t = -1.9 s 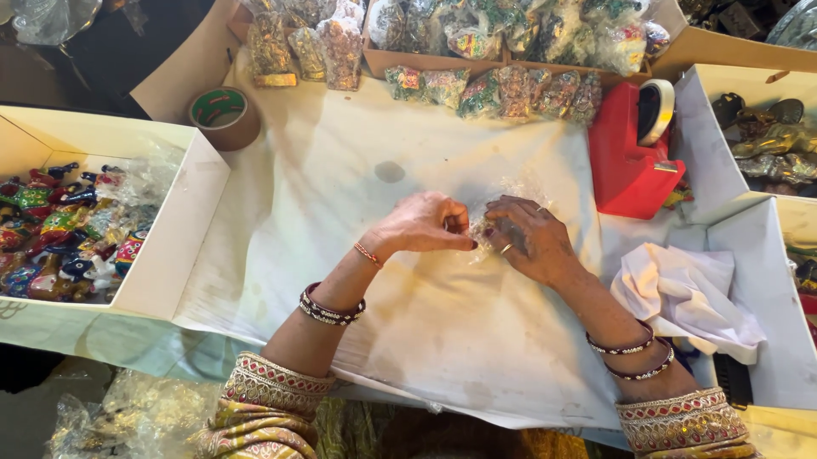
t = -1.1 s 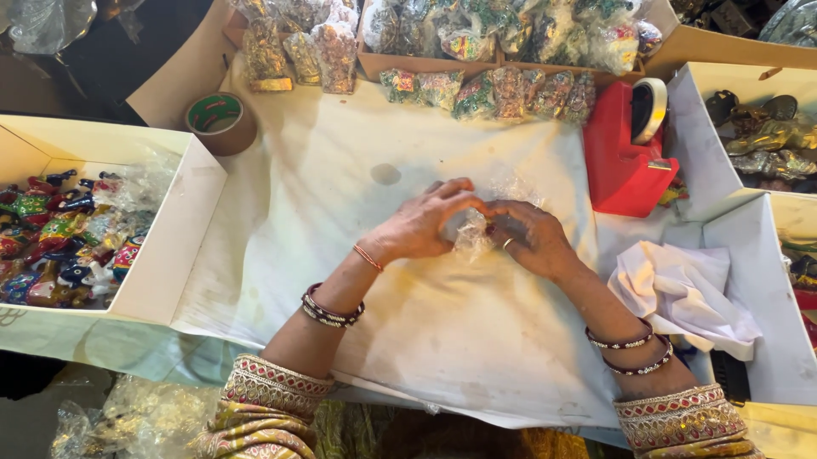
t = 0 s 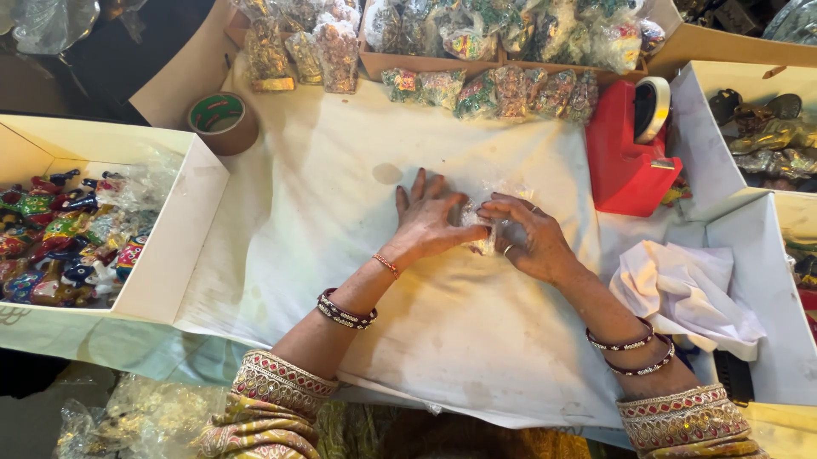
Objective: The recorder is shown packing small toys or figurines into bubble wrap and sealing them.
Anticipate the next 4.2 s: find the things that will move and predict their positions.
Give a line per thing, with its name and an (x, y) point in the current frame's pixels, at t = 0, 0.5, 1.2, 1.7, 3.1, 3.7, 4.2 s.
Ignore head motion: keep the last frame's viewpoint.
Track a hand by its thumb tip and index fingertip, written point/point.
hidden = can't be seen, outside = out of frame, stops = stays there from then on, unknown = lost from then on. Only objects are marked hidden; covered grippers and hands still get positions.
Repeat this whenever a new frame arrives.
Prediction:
small colorful figurine in bubble wrap: (483, 226) (480, 205) (506, 204) (516, 208) (470, 210) (496, 200) (489, 211)
left hand: (485, 239)/(465, 202) (487, 235)/(469, 201) (498, 253)/(498, 226) (499, 250)/(497, 227) (465, 203)/(465, 191) (481, 212)/(483, 193) (477, 201)/(477, 205)
right hand: (500, 243)/(485, 212) (495, 241)/(504, 182) (522, 207)/(508, 200) (520, 211)/(515, 206) (482, 238)/(487, 207) (525, 200)/(508, 189) (515, 208)/(499, 198)

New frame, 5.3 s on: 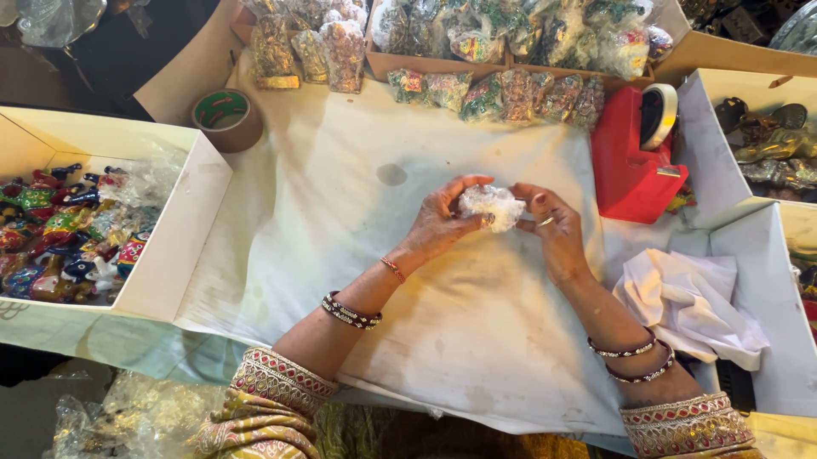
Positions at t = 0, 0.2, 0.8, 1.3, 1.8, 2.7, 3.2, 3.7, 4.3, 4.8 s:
left hand: (488, 220)/(492, 182) (488, 224)/(496, 196) (484, 218)/(489, 205) (491, 223)/(492, 213) (484, 213)/(483, 208) (480, 207)/(475, 197) (492, 212)/(476, 190) (498, 215)/(481, 189) (497, 216)/(487, 207) (491, 216)/(483, 207)
right hand: (536, 196)/(518, 188) (508, 215)/(508, 199) (498, 222)/(501, 214) (503, 221)/(507, 209) (493, 225)/(492, 208) (557, 185)/(558, 177) (504, 213)/(493, 199) (510, 208)/(497, 200) (514, 206)/(501, 199) (507, 212)/(500, 201)

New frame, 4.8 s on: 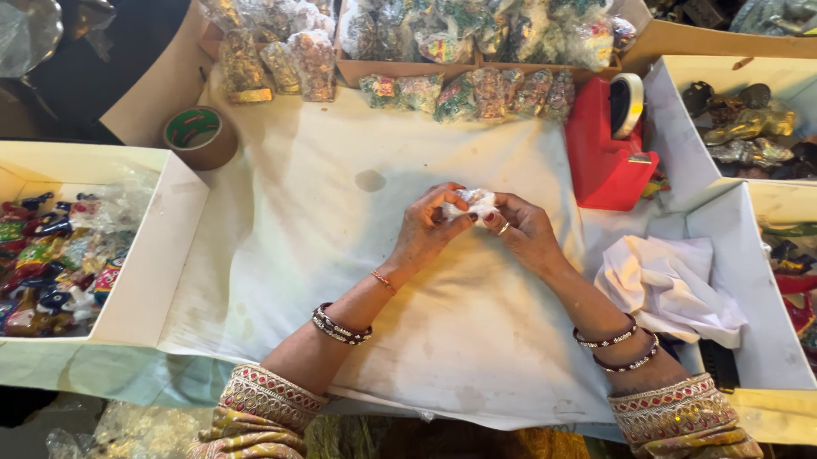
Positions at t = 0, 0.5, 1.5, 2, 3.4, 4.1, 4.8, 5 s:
left hand: (471, 219)/(463, 211) (471, 220)/(462, 214) (467, 223)/(458, 217) (467, 225)/(457, 221) (471, 229)/(464, 215) (470, 231)/(482, 198) (470, 230)/(485, 197) (469, 232)/(484, 206)
right hand: (487, 214)/(480, 203) (684, 145)/(680, 147) (661, 147)/(657, 151) (661, 184)/(656, 196) (493, 204)/(488, 220) (485, 211)/(487, 230) stops

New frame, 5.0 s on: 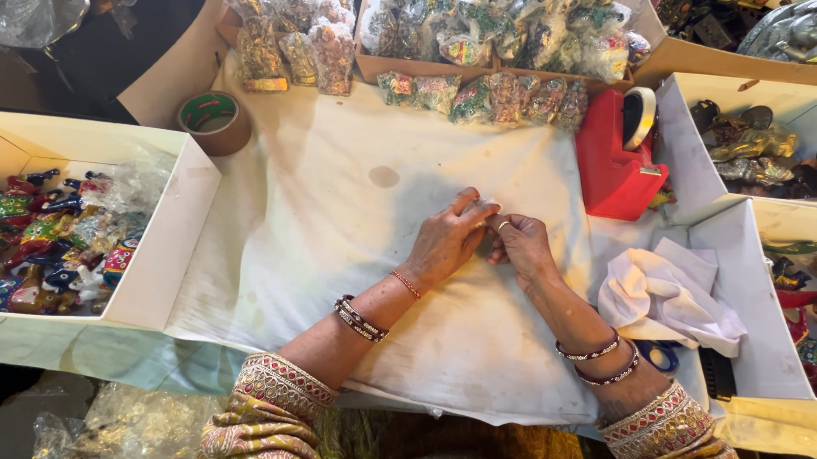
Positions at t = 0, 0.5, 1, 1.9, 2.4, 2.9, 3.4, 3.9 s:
small colorful figurine in bubble wrap: (485, 219) (479, 212) (477, 210) (475, 208) (474, 208) (476, 208) (469, 201) (479, 194)
left hand: (479, 231)/(495, 207) (477, 228)/(490, 205) (473, 230)/(486, 208) (473, 223)/(480, 202) (467, 221)/(477, 201) (461, 204)/(468, 193) (450, 193)/(465, 186) (464, 202)/(469, 190)
right hand: (493, 215)/(490, 232) (490, 215)/(486, 232) (488, 217)/(485, 233) (485, 219)/(483, 234) (481, 219)/(481, 237) (486, 240)/(481, 239) (485, 224)/(504, 192) (493, 209)/(499, 187)

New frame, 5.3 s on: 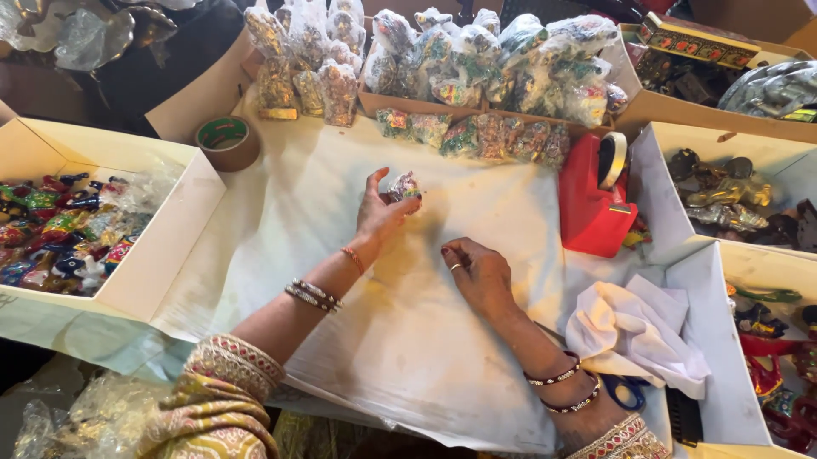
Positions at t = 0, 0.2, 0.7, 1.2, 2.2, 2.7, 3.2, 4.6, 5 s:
small colorful figurine in bubble wrap: (403, 190) (408, 154) (420, 90) (412, 88) (424, 87) (428, 114) stops
left hand: (418, 202)/(388, 172) (422, 168)/(396, 149) (425, 107)/(398, 95) (413, 104)/(390, 100) (431, 102)/(409, 115) (426, 142)/(418, 132) (462, 230)/(462, 203) (452, 251)/(458, 238) (450, 260)/(457, 242)
right hand: (446, 254)/(448, 249) (445, 257)/(447, 255) (444, 262)/(444, 260) (440, 263)/(442, 262) (441, 265)/(442, 261) (440, 269)/(443, 268) (446, 273)/(448, 272) (465, 279)/(466, 276) (464, 282)/(466, 281)

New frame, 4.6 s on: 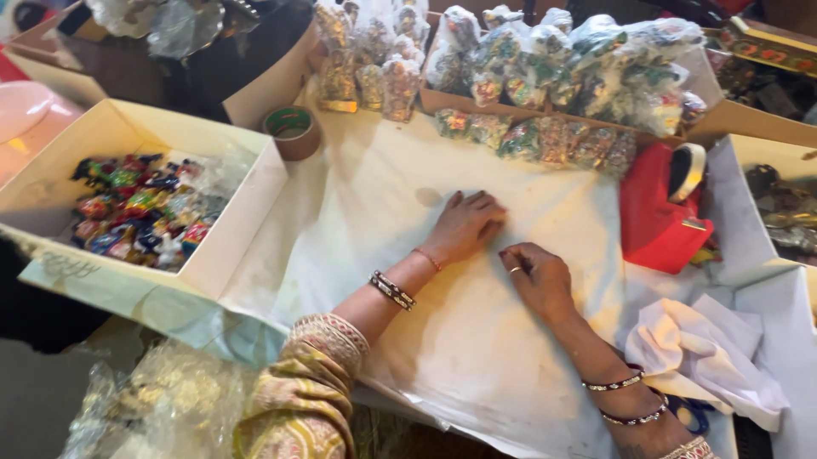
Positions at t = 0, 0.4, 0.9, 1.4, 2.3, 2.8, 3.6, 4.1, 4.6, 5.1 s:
white cloth: (700, 353) (700, 353) (700, 353) (700, 353) (522, 250) (489, 242) (529, 238) (512, 235) (510, 233) (506, 226)
left hand: (496, 229)/(503, 217) (492, 239)/(500, 222) (496, 241)/(502, 224) (497, 241)/(503, 224) (491, 244)/(495, 229) (477, 231)/(496, 200) (515, 241)/(522, 200) (506, 229)/(500, 183) (461, 329)/(474, 283) (264, 350)/(222, 336)
right hand: (507, 258)/(507, 255) (506, 260)/(508, 259) (509, 264)/(510, 261) (514, 271)/(519, 263) (536, 256)/(524, 219) (477, 276)/(488, 220) (543, 233)/(540, 222) (501, 254)/(511, 209) (518, 249)/(504, 213) (510, 237)/(502, 207)

